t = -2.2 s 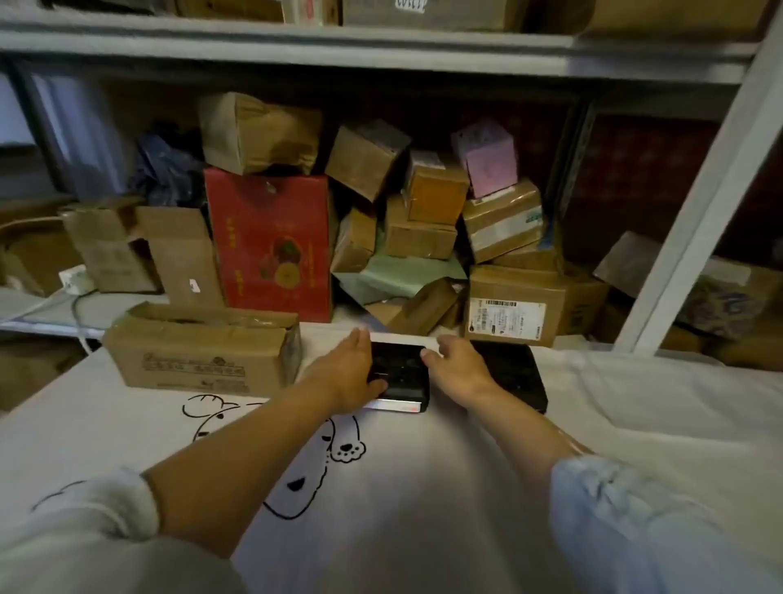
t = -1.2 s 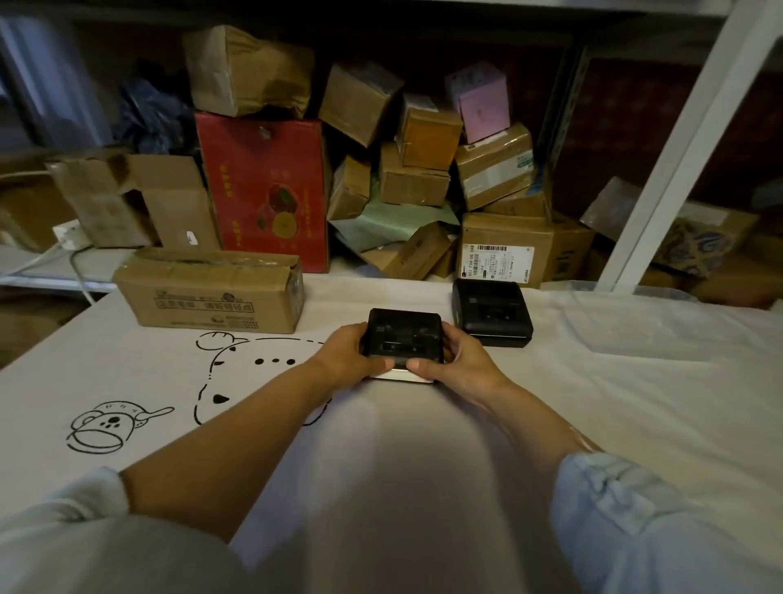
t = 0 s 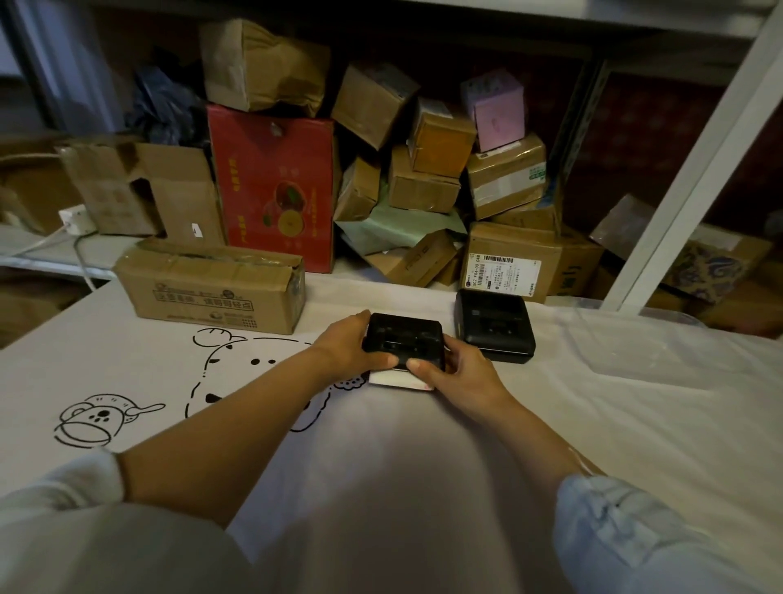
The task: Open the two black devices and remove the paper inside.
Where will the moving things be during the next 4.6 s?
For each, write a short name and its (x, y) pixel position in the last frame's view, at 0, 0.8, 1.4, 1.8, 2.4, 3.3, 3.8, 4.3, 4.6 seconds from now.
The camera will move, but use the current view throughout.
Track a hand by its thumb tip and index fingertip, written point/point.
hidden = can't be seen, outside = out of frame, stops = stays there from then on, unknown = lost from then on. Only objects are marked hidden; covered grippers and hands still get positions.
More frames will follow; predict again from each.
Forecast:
small black portable printer: (403, 348) (404, 351) (395, 337) (401, 340) (397, 331) stops
larger black portable printer: (494, 325) (494, 325) (494, 325) (491, 322) (500, 351) (495, 359) (496, 361) (502, 360) (505, 360)
white folded paper stack: (399, 378) (401, 371) (398, 358) stops
left hand: (399, 355)/(380, 316) (397, 328)/(380, 316) (374, 268)/(370, 294) (395, 273)/(352, 265) (456, 346)/(471, 327) (480, 383)/(463, 351) (486, 383)/(467, 340) (492, 351)/(463, 310) (503, 336)/(463, 326)
right hand: (410, 357)/(422, 334) (409, 341)/(416, 332) (419, 342)/(426, 324) (467, 318)/(526, 282) (460, 366)/(521, 327) (497, 392)/(513, 354) (498, 391)/(514, 354) (521, 339)/(528, 341) (516, 341)/(514, 341)

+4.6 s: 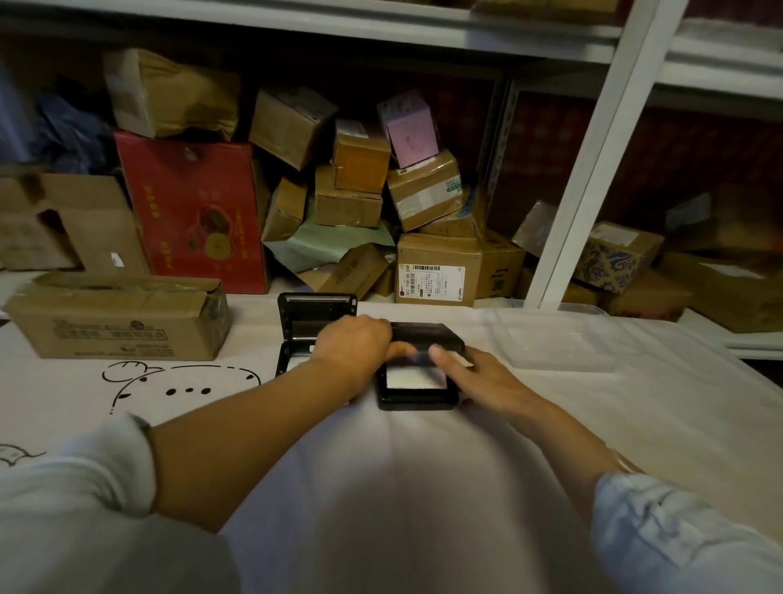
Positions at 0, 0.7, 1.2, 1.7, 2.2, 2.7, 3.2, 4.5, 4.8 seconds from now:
larger black portable printer: (418, 365) (413, 351) (418, 352) (412, 347) stops
white folded paper stack: (297, 364) (297, 364) (297, 364) (297, 364) (297, 364) (297, 364) (297, 364) (321, 391) (319, 384)
white folded paper stack: (415, 377) (415, 377) (415, 377) (424, 381) (417, 379) (412, 336) (462, 336) (554, 375) (554, 375)
left hand: (414, 342)/(382, 336) (385, 315)/(357, 255) (413, 306)/(427, 267) (429, 383)/(435, 360) (411, 394)/(417, 357) (398, 333)/(399, 317) (447, 332)/(455, 318) (336, 378)/(346, 370) (308, 402)/(308, 359)
right hand: (424, 346)/(432, 345) (415, 397)/(432, 367) (467, 326)/(478, 326) (527, 365)/(520, 337) (418, 382)/(419, 352) (427, 329)/(428, 323) (469, 354)/(474, 348) (359, 348)/(353, 364) (335, 351)/(351, 365)

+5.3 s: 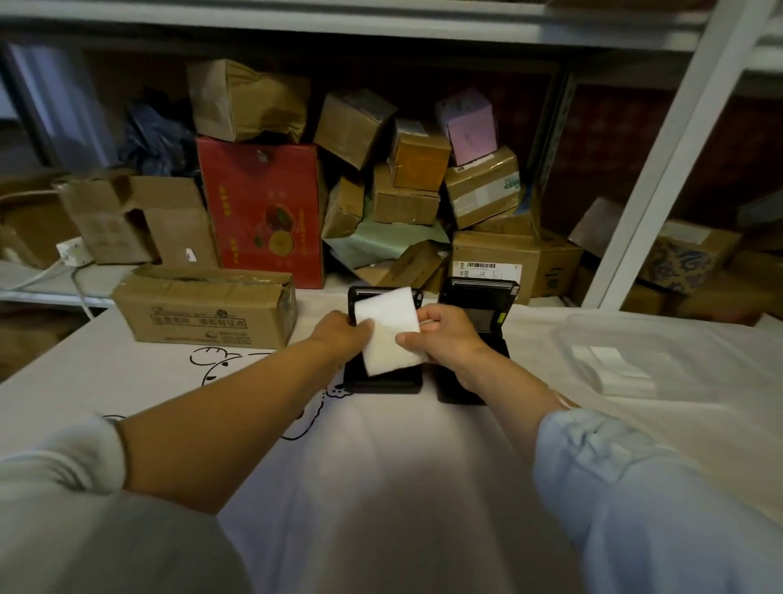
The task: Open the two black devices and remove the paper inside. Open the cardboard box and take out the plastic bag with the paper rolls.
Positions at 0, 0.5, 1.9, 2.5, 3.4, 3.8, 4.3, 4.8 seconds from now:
small black portable printer: (387, 361) (387, 361) (387, 361) (390, 336) (368, 323) stops
white folded paper stack: (389, 331) (605, 268) (638, 364) (638, 364) (638, 364) hidden hidden hidden
long printed cardboard box: (206, 307) (206, 307) (206, 307) (206, 307) (206, 307) (213, 314) (196, 331) (198, 334)
left hand: (370, 323)/(356, 324) (467, 315)/(478, 308) (483, 335)/(498, 331) (407, 388)/(405, 343) (271, 287)/(257, 215) (257, 314)/(259, 283) (243, 309)/(244, 297) (235, 316)/(255, 298)
right hand: (394, 337)/(401, 327) (635, 270)/(622, 279) (519, 318)/(540, 298) (441, 378)/(509, 310) (322, 267)/(317, 238) (241, 311)/(269, 274) (241, 304)/(260, 298) (272, 304)/(264, 301)

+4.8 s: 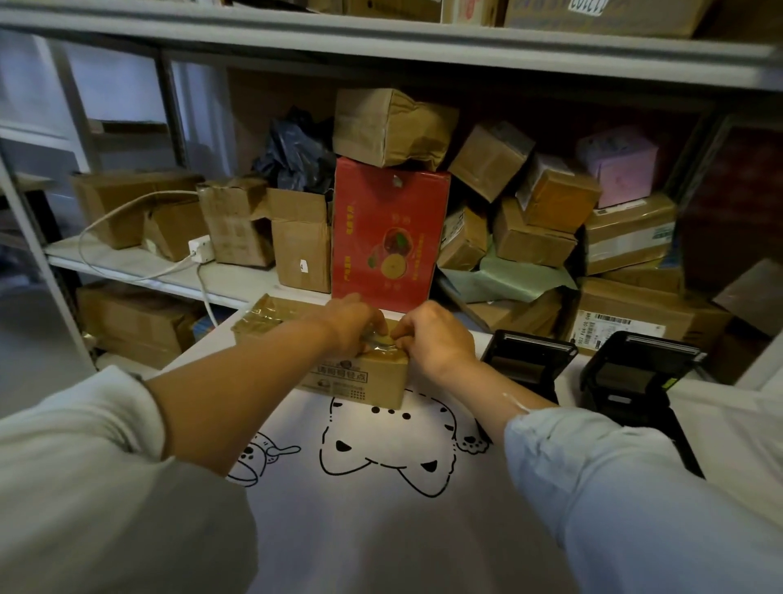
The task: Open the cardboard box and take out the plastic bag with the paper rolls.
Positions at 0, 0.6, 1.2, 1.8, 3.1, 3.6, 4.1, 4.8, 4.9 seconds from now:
left hand: (368, 344)/(386, 327) (369, 341)/(380, 338) (372, 340)/(369, 337) (370, 339)/(371, 334) (350, 312)/(342, 314) (345, 319)/(350, 321) (322, 279)/(313, 256) (280, 279)/(283, 282) (297, 274)/(294, 279)
right hand: (404, 336)/(394, 332) (394, 341)/(396, 341) (394, 340)/(391, 333) (405, 337)/(395, 335) (350, 342)/(367, 314) (333, 349)/(349, 328) (330, 352)/(346, 318) (320, 359)/(340, 315) (314, 350)/(339, 306)

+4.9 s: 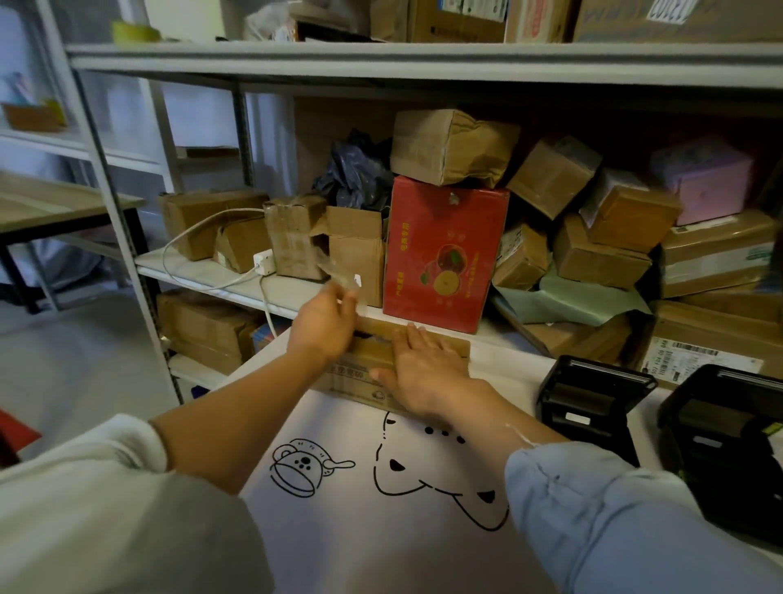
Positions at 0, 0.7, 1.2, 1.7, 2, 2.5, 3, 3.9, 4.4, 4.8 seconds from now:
long printed cardboard box: (385, 365) (382, 362) (384, 362) (404, 363) (406, 361) (405, 361) (406, 366) (407, 361) (405, 365) (397, 370)
left hand: (357, 290)/(353, 295) (323, 293)/(323, 295) (324, 310)/(326, 323) (358, 312)/(362, 314) (343, 291)/(353, 296) (325, 309)/(343, 309) (337, 327)/(340, 332) (340, 353)/(347, 339) (364, 304)/(367, 300) (344, 303)/(345, 297)
right hand: (371, 365)/(394, 323) (363, 365)/(373, 328) (357, 362)/(363, 326) (380, 361)/(384, 326) (379, 362)/(384, 327) (382, 356)/(390, 320) (338, 332)/(332, 309) (341, 335)/(341, 347) (397, 356)/(411, 338) (374, 339)/(393, 361)

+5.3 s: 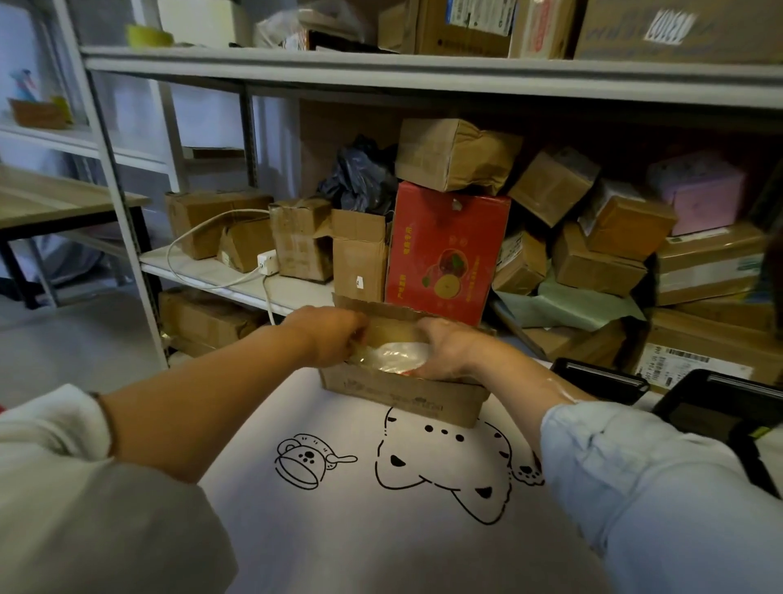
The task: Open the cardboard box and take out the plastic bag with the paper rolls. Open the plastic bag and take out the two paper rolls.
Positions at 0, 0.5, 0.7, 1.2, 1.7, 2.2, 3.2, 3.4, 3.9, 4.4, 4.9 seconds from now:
long printed cardboard box: (406, 367) (406, 367) (405, 358) (424, 360) (418, 358) (449, 405) (386, 349) (375, 343) (397, 338) stops
clear plastic bag with paper rolls: (396, 358) (401, 357) (398, 342) (413, 313) (421, 273) (452, 271) (438, 320) (443, 370) (427, 455) (404, 439) (402, 440)
left hand: (356, 345)/(363, 339) (347, 337)/(352, 318) (345, 339)/(347, 326) (366, 338)/(376, 323) (377, 330)/(382, 324) (408, 362)/(410, 351) (347, 282)/(351, 268) (379, 286)/(381, 268) (447, 485)/(448, 417) (404, 459)/(398, 412) (387, 415)/(373, 384)
right hand: (412, 377)/(413, 328) (426, 348)/(428, 336) (427, 327)/(428, 327) (441, 292)/(430, 298) (464, 258)/(452, 260) (500, 255)/(484, 254) (491, 297)/(473, 299) (493, 337)/(481, 342) (450, 428)/(444, 413) (421, 441)/(416, 449) (425, 404)/(429, 413)

